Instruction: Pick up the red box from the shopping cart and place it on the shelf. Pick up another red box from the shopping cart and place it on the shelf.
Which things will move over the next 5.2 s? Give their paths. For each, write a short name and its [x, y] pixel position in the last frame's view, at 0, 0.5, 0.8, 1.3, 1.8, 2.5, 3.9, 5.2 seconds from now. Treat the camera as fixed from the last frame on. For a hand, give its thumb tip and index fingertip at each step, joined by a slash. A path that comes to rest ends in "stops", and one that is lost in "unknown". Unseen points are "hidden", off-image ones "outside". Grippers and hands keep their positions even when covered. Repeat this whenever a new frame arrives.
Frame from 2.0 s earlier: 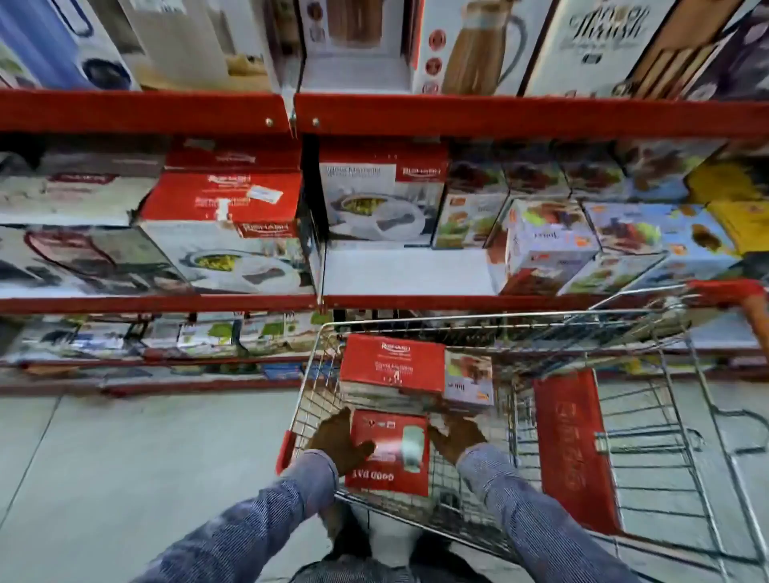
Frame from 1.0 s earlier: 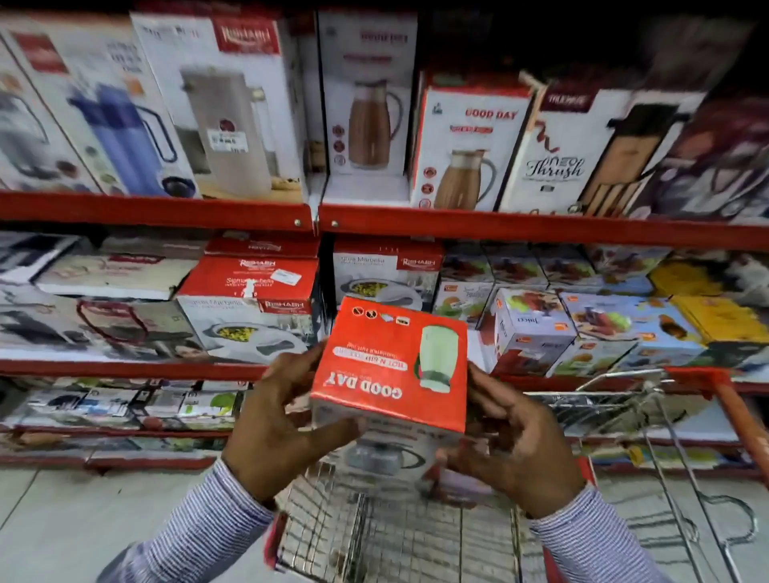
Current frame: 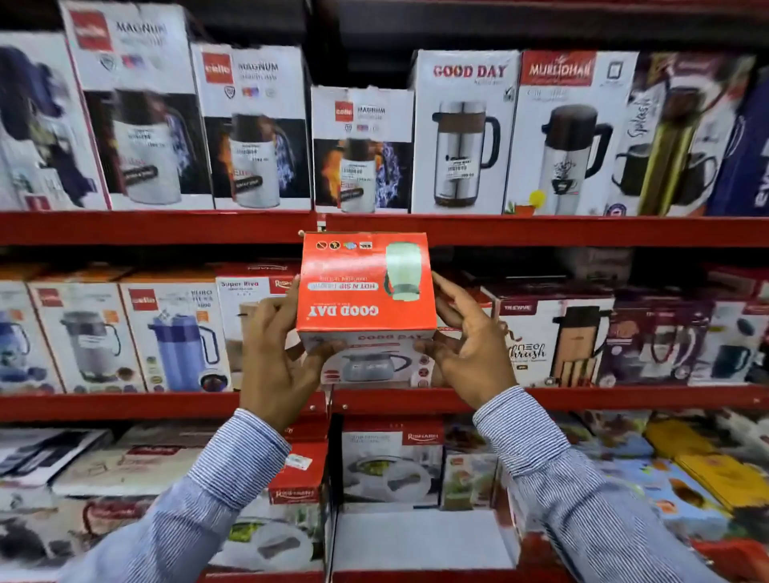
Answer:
red and white Good Day flask box: [367, 307] [370, 318] [368, 326] [368, 327] stops
red and white Rishabh casserole box: outside outside outside outside outside outside [401, 481] [388, 489]
left hand: [341, 340]/[313, 288] [348, 330]/[326, 287] [348, 310]/[327, 287] [352, 302]/[334, 272] [366, 408]/[351, 349] outside [342, 481]/[332, 489] outside/[450, 582]
right hand: [412, 346]/[434, 274] [411, 339]/[420, 285] [402, 317]/[405, 279] [402, 306]/[401, 272] [410, 392]/[424, 335] outside [470, 487]/[474, 478] outside

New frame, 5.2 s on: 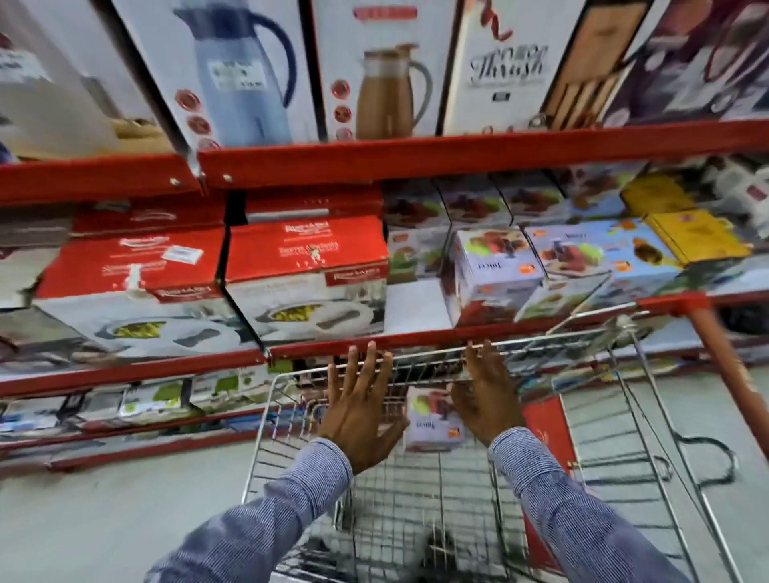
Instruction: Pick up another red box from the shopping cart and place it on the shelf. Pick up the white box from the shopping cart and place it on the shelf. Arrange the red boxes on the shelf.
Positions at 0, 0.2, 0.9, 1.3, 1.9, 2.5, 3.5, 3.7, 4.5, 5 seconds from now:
small white juicer box: [433, 418] [438, 414] [445, 430] [457, 396] [449, 288] [437, 283] [431, 277] [431, 277] [434, 278] [430, 270]
left hand: [408, 417]/[385, 355] [431, 439]/[406, 400] [437, 428]/[428, 430] [433, 400]/[425, 393] [416, 305]/[410, 285] [404, 318]/[400, 287] [419, 290]/[402, 290] [409, 287]/[394, 293] [374, 307]/[368, 304] [272, 318]/[240, 305]
right hand: [454, 387]/[471, 349] [466, 424]/[483, 396] [477, 428]/[467, 432] [491, 380]/[490, 383] [489, 282]/[490, 272] [468, 306]/[467, 276] [455, 305]/[442, 241] [458, 306]/[440, 237] [444, 306]/[439, 239] [363, 304]/[369, 268]

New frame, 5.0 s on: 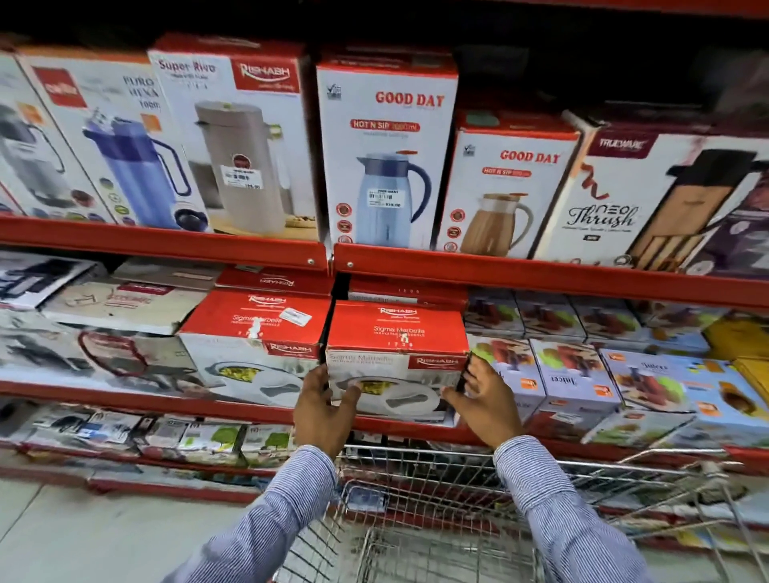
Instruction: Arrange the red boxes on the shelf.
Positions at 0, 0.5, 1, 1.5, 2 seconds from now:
left hand: [355, 385]/[328, 367] [358, 385]/[328, 359] [354, 382]/[330, 361] [335, 335]/[331, 319] [363, 251]/[326, 211]
right hand: [438, 390]/[449, 357] [443, 396]/[460, 361] [447, 401]/[461, 362] [449, 327]/[471, 289] [412, 264]/[437, 224]

